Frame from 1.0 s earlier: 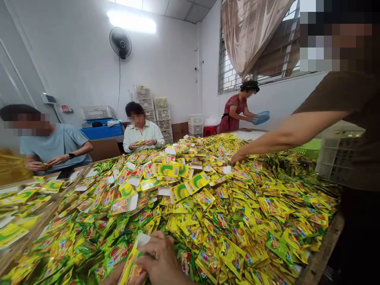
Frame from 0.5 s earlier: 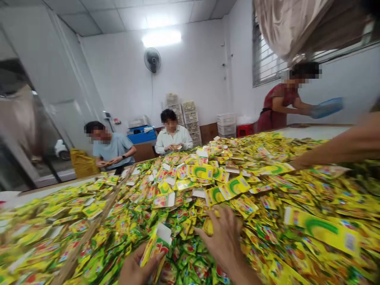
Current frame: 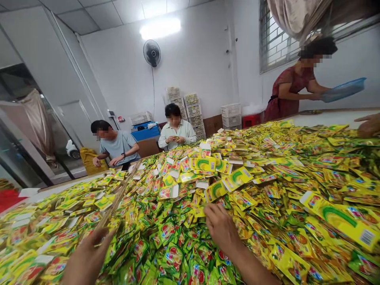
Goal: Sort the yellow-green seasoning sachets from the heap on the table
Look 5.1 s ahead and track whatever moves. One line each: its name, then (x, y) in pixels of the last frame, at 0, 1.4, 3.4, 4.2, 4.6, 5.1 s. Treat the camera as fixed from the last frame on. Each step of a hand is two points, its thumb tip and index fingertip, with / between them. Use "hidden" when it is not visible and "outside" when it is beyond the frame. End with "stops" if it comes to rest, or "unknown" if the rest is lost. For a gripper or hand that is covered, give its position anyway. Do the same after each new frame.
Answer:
small bunch of seasoning sachets: hidden (186, 240) (232, 197) (229, 207) (221, 197) (198, 224)
left hand: (112, 230)/(110, 232) (179, 239)/(174, 235) (200, 210)/(195, 211) unknown
right hand: (210, 216)/(202, 215) (189, 231)/(185, 233) (228, 192)/(231, 190) (206, 205)/(206, 199) (219, 195)/(223, 192) (196, 225)/(194, 217)

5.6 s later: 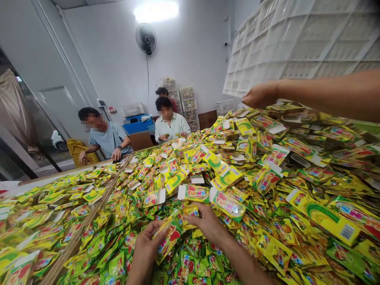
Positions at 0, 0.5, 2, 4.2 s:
yellow-green carton: (169, 236) (169, 241) (173, 241) (157, 239)
left hand: (170, 228)/(168, 226) (171, 231)/(169, 228) (173, 229)/(171, 223) (161, 229)/(150, 222)
right hand: (185, 213)/(183, 209) (186, 223)/(184, 216) (188, 217)/(185, 215) (186, 214)/(181, 219)

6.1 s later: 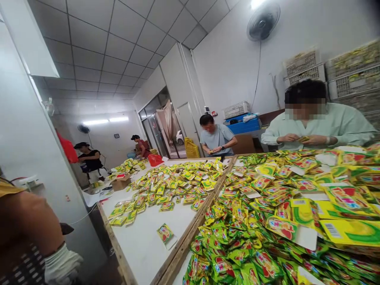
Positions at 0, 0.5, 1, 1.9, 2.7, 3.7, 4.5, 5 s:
yellow-green carton: (371, 235) (371, 235) (371, 235) (371, 235) (371, 235) (371, 235) (371, 235) outside

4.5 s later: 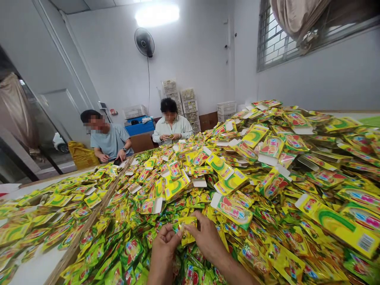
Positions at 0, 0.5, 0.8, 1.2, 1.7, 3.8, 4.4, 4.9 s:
small bunch of seasoning sachets: (186, 230) (197, 212) (195, 211) (195, 216) (194, 226) hidden hidden hidden
yellow-green carton: (177, 185) (180, 186) (175, 196) (175, 239) (178, 246) hidden hidden hidden
left hand: (183, 230)/(177, 227) (183, 202)/(175, 184) (172, 198)/(170, 195) (173, 232)/(171, 233) (176, 237)/(174, 236) (108, 213)/(98, 213) (167, 251)/(170, 229) (164, 225)/(166, 235)
right hand: (187, 223)/(188, 222) (192, 213)/(191, 210) (194, 211)/(193, 207) (190, 218)/(189, 215) (191, 231)/(190, 228) (197, 210)/(196, 209) (195, 220)/(193, 225) (189, 220)/(187, 226)

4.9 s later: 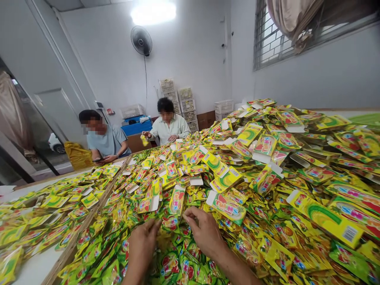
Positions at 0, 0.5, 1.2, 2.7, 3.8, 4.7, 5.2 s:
small bunch of seasoning sachets: hidden (176, 228) (163, 225) (199, 202) (182, 218) hidden hidden
yellow-green carton: (177, 199) (177, 199) (177, 199) (177, 220) (173, 243) (175, 221) hidden
left hand: (161, 221)/(163, 231) (171, 224)/(171, 227) (158, 222)/(155, 224) (181, 219)/(177, 212) (172, 232)/(173, 226) (167, 229)/(169, 227) unknown
right hand: (185, 216)/(183, 222) (174, 233)/(180, 227) (183, 239)/(183, 230) (198, 200)/(197, 195) (185, 217)/(185, 217) unknown

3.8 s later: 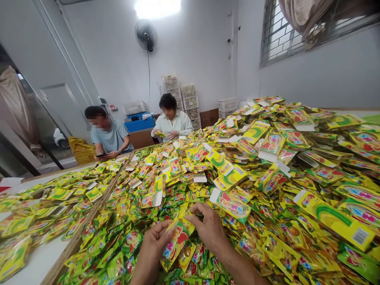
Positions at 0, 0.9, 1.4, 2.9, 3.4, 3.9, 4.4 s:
yellow-green carton: (176, 240) (178, 219) hidden hidden hidden hidden hidden
small bunch of seasoning sachets: hidden hidden hidden (178, 225) (184, 221) (187, 222) (192, 209)
yellow-green carton: (151, 200) (151, 200) (151, 200) (151, 200) (151, 200) (154, 199) (179, 229)

